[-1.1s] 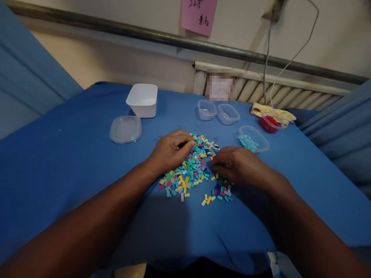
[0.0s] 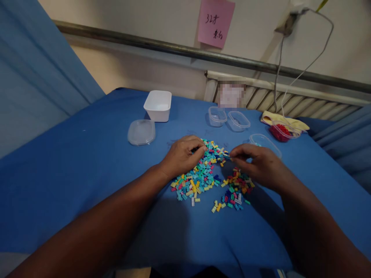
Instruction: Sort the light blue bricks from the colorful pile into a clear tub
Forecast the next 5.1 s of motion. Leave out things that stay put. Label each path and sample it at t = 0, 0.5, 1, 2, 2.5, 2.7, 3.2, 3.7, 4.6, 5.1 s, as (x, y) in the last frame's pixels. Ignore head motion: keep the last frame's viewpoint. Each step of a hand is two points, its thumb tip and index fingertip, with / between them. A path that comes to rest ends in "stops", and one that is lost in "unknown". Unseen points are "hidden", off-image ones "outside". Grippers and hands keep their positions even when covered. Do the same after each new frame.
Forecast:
right hand: (235, 158)/(232, 158) (239, 158)/(233, 158) (231, 171)/(224, 174) (234, 175)/(228, 176) (231, 178)/(223, 178) (223, 184)/(220, 190) (221, 182)/(222, 189) (224, 176)/(219, 179) (215, 185)/(210, 188) (237, 163)/(234, 163)

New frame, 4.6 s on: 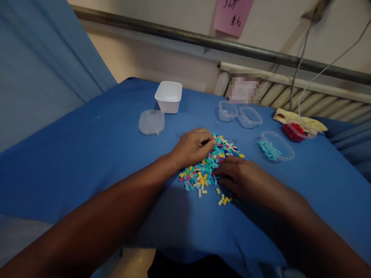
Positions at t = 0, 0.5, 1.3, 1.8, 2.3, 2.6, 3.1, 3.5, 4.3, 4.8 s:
right hand: (222, 178)/(216, 181) (246, 158)/(242, 157) (218, 186)/(214, 181) (221, 179)/(217, 182) (264, 147)/(257, 143) (279, 140)/(272, 137) (231, 160)/(218, 155) (235, 174)/(219, 173) (247, 167)/(240, 169) (236, 175)/(237, 180)

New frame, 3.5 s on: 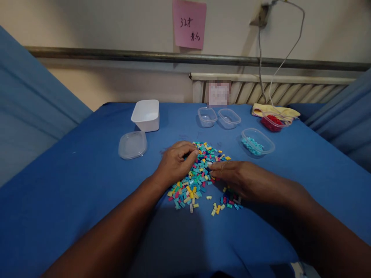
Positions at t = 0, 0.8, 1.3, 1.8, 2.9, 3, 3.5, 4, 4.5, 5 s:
left hand: (197, 152)/(199, 157) (198, 152)/(200, 157) (198, 152)/(200, 156) (197, 153)/(200, 157) (197, 153)/(201, 156) (197, 153)/(201, 156) (198, 153)/(201, 156) (198, 154)/(200, 158) (198, 154)/(200, 157) (196, 149)/(199, 149)
right hand: (224, 182)/(208, 184) (234, 171)/(228, 174) (225, 182)/(228, 186) (229, 185)/(224, 189) (239, 185)/(237, 188) (239, 179)/(235, 182) (230, 171)/(226, 175) (220, 168)/(214, 170) (250, 139)/(243, 134) (240, 138)/(234, 136)

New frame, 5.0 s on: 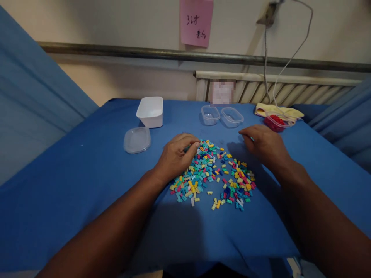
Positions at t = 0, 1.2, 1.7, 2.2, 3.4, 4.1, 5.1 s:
pile of colorful bricks: (209, 175) (209, 175) (209, 175) (209, 175) (206, 157) (200, 158) (198, 157)
teal brick: hidden hidden (202, 214) (202, 214) (215, 188) (231, 197) (231, 197)
left hand: (199, 145)/(202, 146) (194, 141)/(199, 137) unknown
right hand: (242, 136)/(236, 134) (250, 134)/(247, 133) (218, 166)/(215, 170) (225, 174)/(221, 177) (218, 194)/(218, 196) (229, 186)/(231, 190) (216, 168)/(213, 170)

